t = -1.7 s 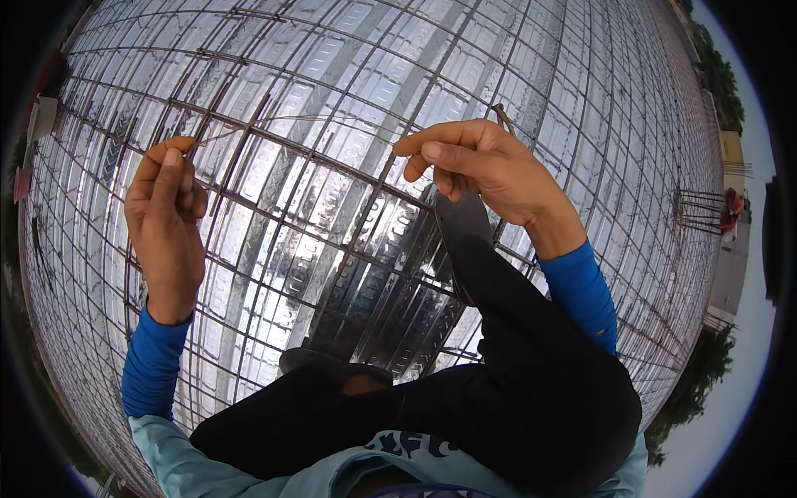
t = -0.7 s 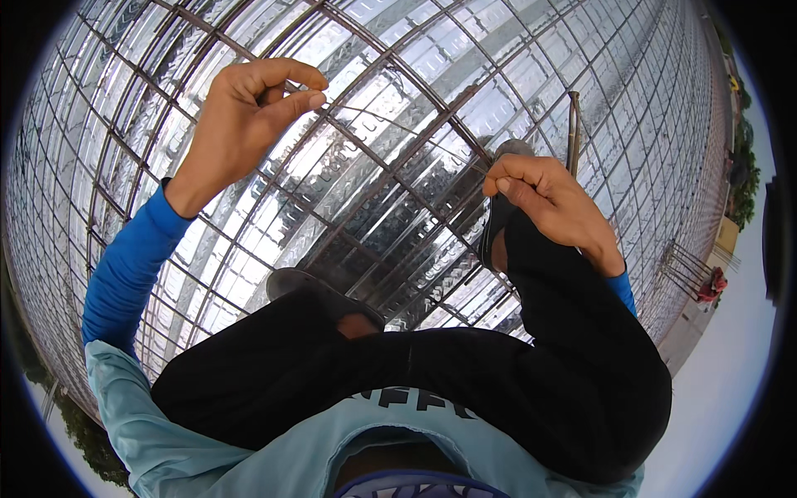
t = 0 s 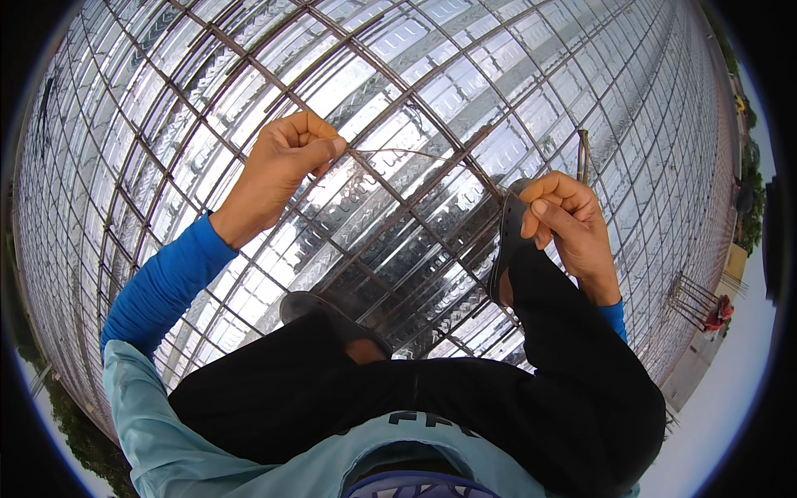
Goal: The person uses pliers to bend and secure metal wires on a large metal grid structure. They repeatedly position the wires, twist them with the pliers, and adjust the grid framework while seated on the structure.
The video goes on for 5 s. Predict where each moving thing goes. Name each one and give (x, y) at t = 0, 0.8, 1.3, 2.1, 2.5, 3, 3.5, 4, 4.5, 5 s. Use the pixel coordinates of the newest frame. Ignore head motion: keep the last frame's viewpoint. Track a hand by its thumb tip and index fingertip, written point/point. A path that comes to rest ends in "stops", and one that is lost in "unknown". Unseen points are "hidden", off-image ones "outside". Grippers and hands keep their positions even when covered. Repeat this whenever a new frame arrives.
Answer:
thin metal tie wire: (430, 156) (467, 117) (491, 150) hidden hidden (494, 181) (488, 130) (533, 171) (500, 177) (498, 156)
left hand: (341, 143)/(340, 147) (378, 161)/(370, 145) (379, 172)/(386, 164) (360, 190)/(374, 179) (383, 201)/(369, 202) (407, 204)/(399, 223) (384, 103)/(395, 111) (440, 248)/(422, 238) (400, 192)/(407, 173) (400, 172)/(411, 157)
right hand: (538, 200)/(522, 194) (604, 166)/(585, 138) (595, 144)/(574, 135) (568, 126)/(549, 129) (573, 142)/(553, 147) (590, 158)/(569, 159) (599, 145)/(582, 141) (610, 150)/(600, 143) (617, 161)/(601, 149) (610, 157)/(593, 148)

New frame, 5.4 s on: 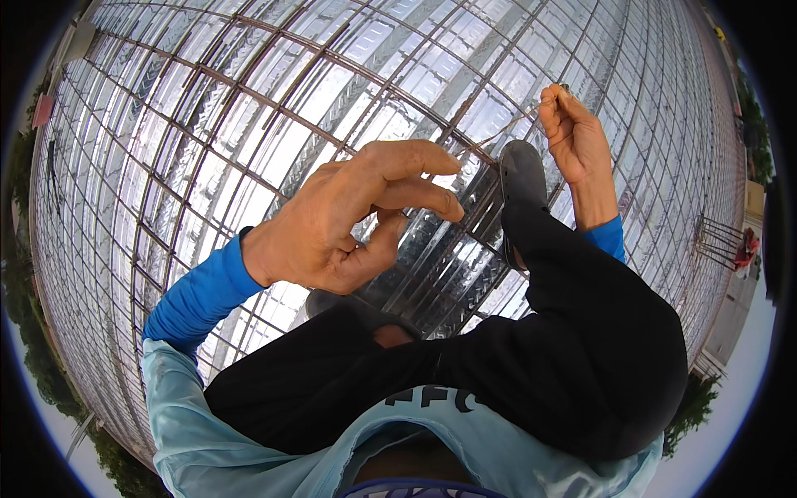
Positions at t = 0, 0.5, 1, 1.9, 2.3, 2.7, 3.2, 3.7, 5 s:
thin metal tie wire: (492, 137) (455, 131) (468, 147) (462, 141) (478, 141) (484, 164) (487, 158) (534, 59) hidden
left hand: (385, 212)/(454, 163) (340, 190)/(349, 177) (360, 220)/(369, 203) (347, 211)/(349, 207) (423, 206)/(427, 173) (429, 226)/(442, 222) (432, 231)/(444, 215) (433, 178)/(463, 166) (364, 153)/(367, 151)
right hand: (564, 92)/(549, 88) (576, 99)/(563, 94) (589, 102)/(577, 94) (592, 99)/(579, 90) (568, 90)/(551, 85) (556, 96)/(539, 94) (551, 92)/(536, 92) unknown

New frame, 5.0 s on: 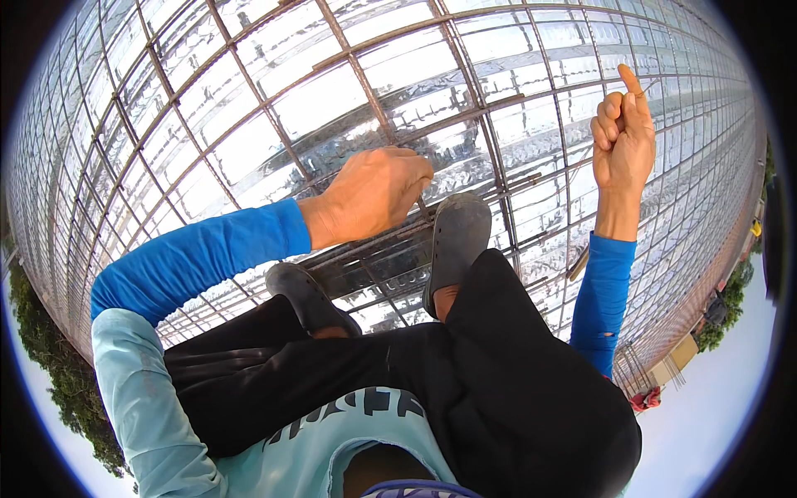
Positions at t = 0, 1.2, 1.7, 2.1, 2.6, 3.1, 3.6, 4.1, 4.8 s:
thin metal tie wire: hidden (513, 110) (517, 120) (526, 128) (525, 112) (524, 112) (522, 110) (522, 113) hidden
left hand: (421, 181)/(424, 176) (497, 87)/(496, 88) (506, 89)/(501, 88) (508, 90)/(503, 88) (514, 92)/(510, 94) (517, 93)/(519, 93) (518, 104)/(517, 105) (522, 90)/(509, 87) (521, 92)/(515, 92)
right hand: (631, 95)/(618, 68) (516, 129)/(507, 114) (519, 129)/(511, 123) (522, 125)/(512, 121) (529, 114)/(524, 116) (528, 117)/(521, 118) (532, 116)/(525, 118) (531, 113)/(528, 115) (536, 90)/(538, 81)

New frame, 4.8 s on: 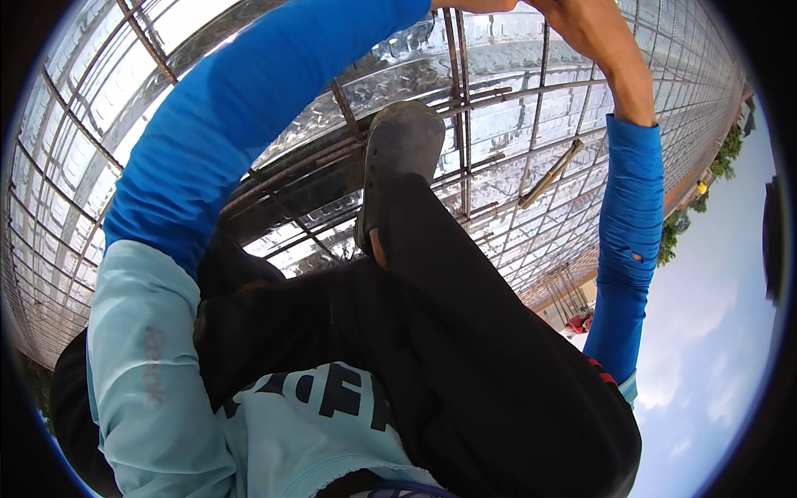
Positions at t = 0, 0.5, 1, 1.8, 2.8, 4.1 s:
thin metal tie wire: hidden hidden hidden (527, 8) (580, 26) hidden
metal pincer pliers: (550, 174) (550, 174) (550, 174) (550, 174) (584, 140) (559, 33)
left hand: outside outside outside outside (548, 92)/(545, 100) (590, 29)/(609, 93)
right hand: outside outside (519, 13)/(511, 9) (507, 26)/(503, 14) (578, 168)/(583, 141) (600, 75)/(600, 64)

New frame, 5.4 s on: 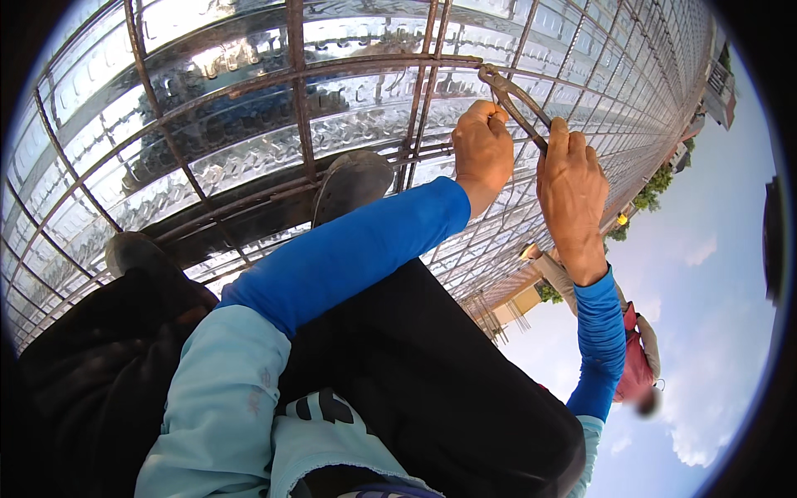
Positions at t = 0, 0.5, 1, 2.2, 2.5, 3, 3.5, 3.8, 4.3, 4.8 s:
metal pincer pliers: (518, 105) (518, 103) (510, 113) (508, 114) (519, 111) (509, 121) (499, 129) (494, 126) stops
left hand: (495, 119)/(502, 122) (503, 116)/(508, 118) (511, 110)/(519, 120) (520, 106)/(513, 120) (531, 106)/(524, 122) (525, 114)/(496, 128) (520, 107)/(496, 115) (510, 117)/(488, 114) (509, 124)/(484, 118) (511, 106)/(494, 112)
right hand: (541, 155)/(552, 143) (541, 134)/(547, 126) (520, 147)/(511, 163) (523, 171)/(533, 154) (542, 153)/(543, 143) (517, 172)/(511, 182) (506, 166)/(485, 161) (492, 171)/(487, 149) (483, 178)/(487, 150) (483, 170)/(487, 154)

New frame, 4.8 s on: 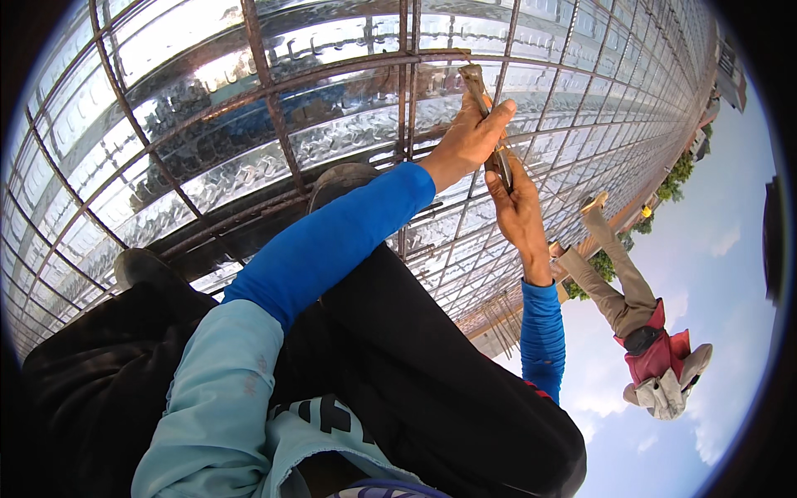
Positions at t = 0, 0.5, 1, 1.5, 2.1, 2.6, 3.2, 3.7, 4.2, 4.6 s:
metal pincer pliers: (488, 122) (490, 113) (495, 110) (492, 129) (490, 125) (487, 115) (483, 117) (480, 123) (471, 125) (474, 132)
left hand: (510, 102)/(495, 109) (507, 91)/(498, 126) (522, 102)/(490, 127) (512, 90)/(504, 109) (510, 100)/(496, 125) (510, 96)/(496, 125) (500, 94)/(492, 109) (496, 106)/(476, 116) (491, 104)/(480, 114) (494, 113)/(475, 118)
right hand: (487, 174)/(491, 156) (494, 162)/(498, 142) (497, 151)/(496, 159) (490, 167)/(488, 186) (495, 167)/(491, 197) (489, 174)/(506, 155) (465, 178)/(476, 175) (467, 177)/(462, 184) (492, 164)/(460, 189) (499, 195)/(481, 179)

